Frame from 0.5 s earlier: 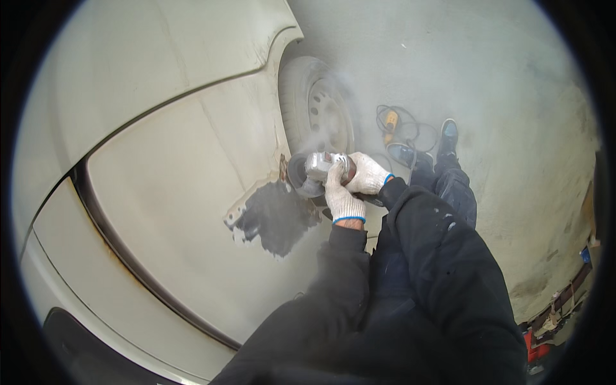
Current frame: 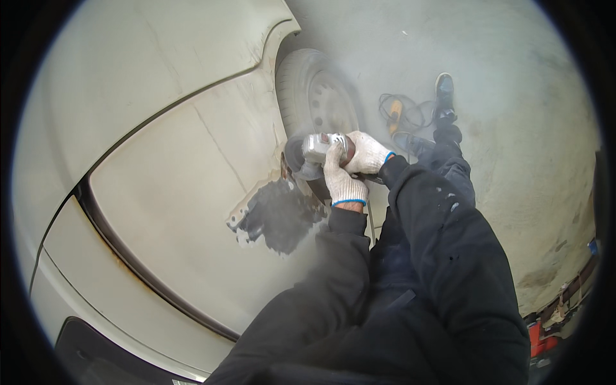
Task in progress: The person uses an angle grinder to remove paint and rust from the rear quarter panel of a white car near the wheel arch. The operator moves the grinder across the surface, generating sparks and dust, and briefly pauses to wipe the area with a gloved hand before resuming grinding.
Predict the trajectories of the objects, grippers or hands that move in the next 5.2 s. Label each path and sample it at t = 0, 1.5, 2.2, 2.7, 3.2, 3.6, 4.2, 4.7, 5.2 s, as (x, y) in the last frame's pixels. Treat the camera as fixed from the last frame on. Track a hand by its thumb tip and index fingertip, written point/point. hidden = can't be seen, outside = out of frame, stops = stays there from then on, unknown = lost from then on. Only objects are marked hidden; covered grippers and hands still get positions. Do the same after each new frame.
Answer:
left hand: (335, 148)/(341, 141) (326, 143)/(327, 132) (325, 143)/(326, 124) (330, 146)/(330, 132) (332, 146)/(328, 131) (331, 148)/(328, 134) (332, 155)/(327, 139) (330, 159)/(326, 143) (337, 164)/(335, 146)
right hand: (341, 175)/(339, 160) (338, 159)/(341, 144) (347, 153)/(339, 127) (340, 161)/(338, 139) (339, 159)/(333, 136) (339, 161)/(335, 138) (341, 165)/(332, 142) (341, 169)/(331, 147) (342, 176)/(333, 151)

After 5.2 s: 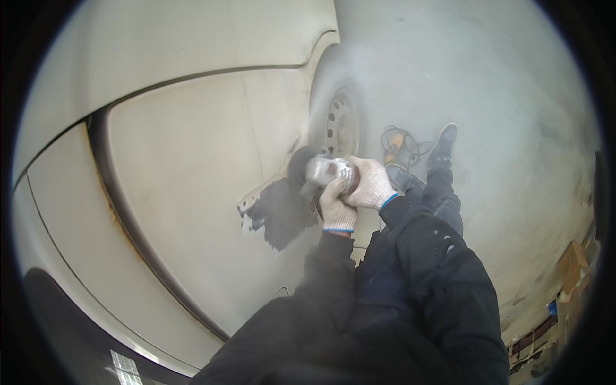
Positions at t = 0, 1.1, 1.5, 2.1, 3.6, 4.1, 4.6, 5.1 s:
left hand: (341, 179)/(341, 162) (337, 183)/(337, 168) (339, 178)/(339, 163) (338, 180)/(339, 166) (337, 166)/(339, 153) (336, 172)/(339, 160) (333, 180)/(340, 165) (335, 172)/(340, 155)
right hand: (343, 191)/(340, 166) (342, 200)/(347, 176) (339, 192)/(344, 168) (337, 197)/(346, 176) (335, 183)/(344, 162) (333, 187)/(341, 169) (345, 198)/(348, 178) (347, 191)/(351, 171)

